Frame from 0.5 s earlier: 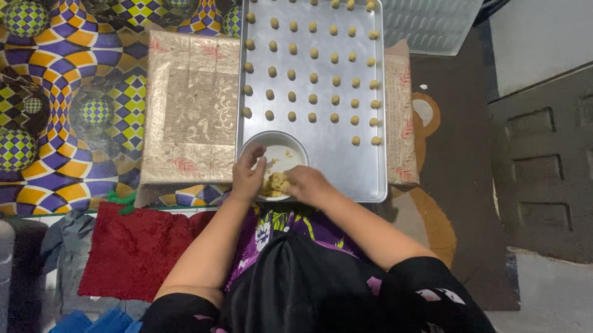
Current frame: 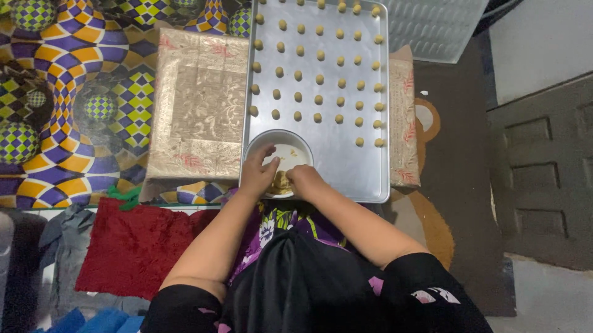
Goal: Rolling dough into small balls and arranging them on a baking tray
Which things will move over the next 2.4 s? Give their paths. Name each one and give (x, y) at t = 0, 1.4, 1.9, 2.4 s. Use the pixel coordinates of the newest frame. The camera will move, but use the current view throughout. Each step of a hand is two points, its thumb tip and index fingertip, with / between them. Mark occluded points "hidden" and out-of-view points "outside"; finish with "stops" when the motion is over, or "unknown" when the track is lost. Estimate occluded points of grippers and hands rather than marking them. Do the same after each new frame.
left hand: (279, 159)/(274, 146) (275, 154)/(268, 148) (273, 150)/(269, 147) (290, 144)/(313, 151)
right hand: (292, 183)/(291, 181) (303, 187)/(300, 182) (308, 182)/(303, 171) (296, 180)/(291, 172)

